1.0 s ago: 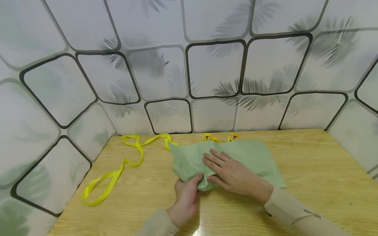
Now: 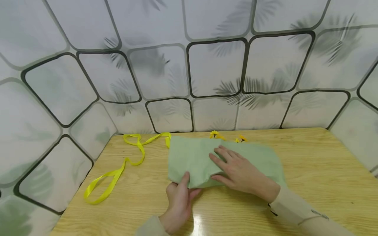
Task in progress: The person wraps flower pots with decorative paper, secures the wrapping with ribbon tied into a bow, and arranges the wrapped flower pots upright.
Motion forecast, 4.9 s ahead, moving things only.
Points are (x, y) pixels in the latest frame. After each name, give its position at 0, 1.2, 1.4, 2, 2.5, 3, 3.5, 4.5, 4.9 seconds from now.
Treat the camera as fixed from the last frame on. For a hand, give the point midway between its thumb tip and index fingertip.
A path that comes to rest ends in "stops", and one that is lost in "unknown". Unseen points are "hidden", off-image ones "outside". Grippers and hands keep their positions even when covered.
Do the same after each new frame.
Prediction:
light green wrapping paper: (224, 161) (228, 161) (227, 161) (227, 162) (231, 162) (231, 162) (235, 161) (232, 165) (233, 162)
pot of yellow flowers: (224, 138) (223, 138) (221, 138) (221, 138) (223, 139) (224, 139) (220, 139) (236, 139) (234, 139)
left hand: (187, 171) (189, 156) (185, 153) (189, 157) (200, 147) (201, 147) (204, 152) (218, 166) (217, 167)
right hand: (210, 166) (209, 166) (208, 168) (207, 168) (213, 165) (216, 166) (215, 170) (223, 157) (220, 169)

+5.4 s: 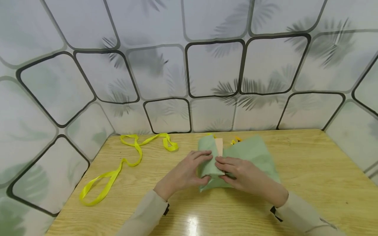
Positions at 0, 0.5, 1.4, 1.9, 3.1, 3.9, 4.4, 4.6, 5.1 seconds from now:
pot of yellow flowers: (234, 141) (235, 140) (231, 140) (231, 140) (229, 139) (229, 139) (220, 135) (218, 135) (216, 135)
left hand: (212, 167) (213, 169) (219, 170) (224, 167) (230, 172) (228, 170) (225, 166) (222, 168) (219, 170)
right hand: (217, 171) (227, 165) (257, 157) (256, 156) (256, 153) (255, 147) (238, 142) (235, 142) (233, 141)

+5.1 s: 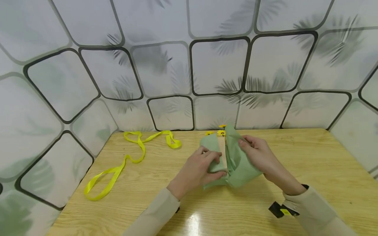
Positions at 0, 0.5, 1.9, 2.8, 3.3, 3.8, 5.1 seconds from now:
light green wrapping paper: (232, 161) (230, 161) (222, 165) stops
pot of yellow flowers: (220, 133) (220, 132) (225, 134) (224, 134) (226, 134) (230, 135) (229, 135)
left hand: (222, 168) (221, 169) (211, 146) (214, 149) (216, 148) (217, 157) (218, 163)
right hand: (236, 139) (234, 140) (217, 152) (223, 158) (221, 166) (220, 168) (226, 166)

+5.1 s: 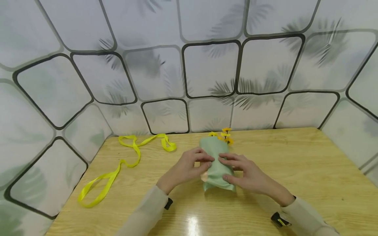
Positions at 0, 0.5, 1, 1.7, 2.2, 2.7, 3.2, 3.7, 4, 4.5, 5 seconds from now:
light green wrapping paper: (217, 164) (217, 164) (220, 164) (219, 162) (216, 163) (217, 163) (216, 164) (211, 169) stops
pot of yellow flowers: (223, 136) (223, 136) (226, 137) (224, 137) (222, 137) (224, 137) (222, 138) (218, 141) stops
left hand: (213, 164) (215, 172) (218, 174) (216, 172) (215, 171) (216, 169) (215, 170) (211, 178) (212, 176) (210, 178) (209, 178)
right hand: (221, 167) (222, 172) (224, 172) (223, 172) (221, 170) (222, 170) (220, 171) (215, 177) stops

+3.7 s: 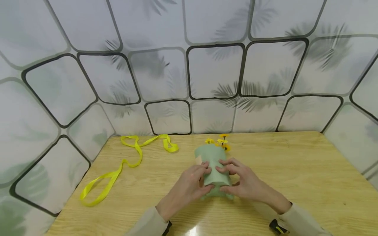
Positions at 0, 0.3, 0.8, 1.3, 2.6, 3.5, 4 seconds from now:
left hand: (213, 179) (214, 178) (212, 179) (211, 179) (211, 187) (173, 152) (173, 158)

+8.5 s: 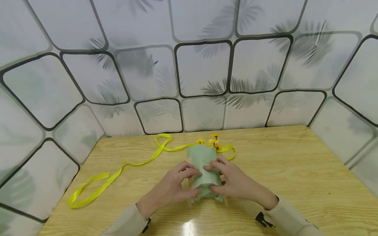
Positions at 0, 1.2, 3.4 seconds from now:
right hand: (206, 179) (214, 175) unknown

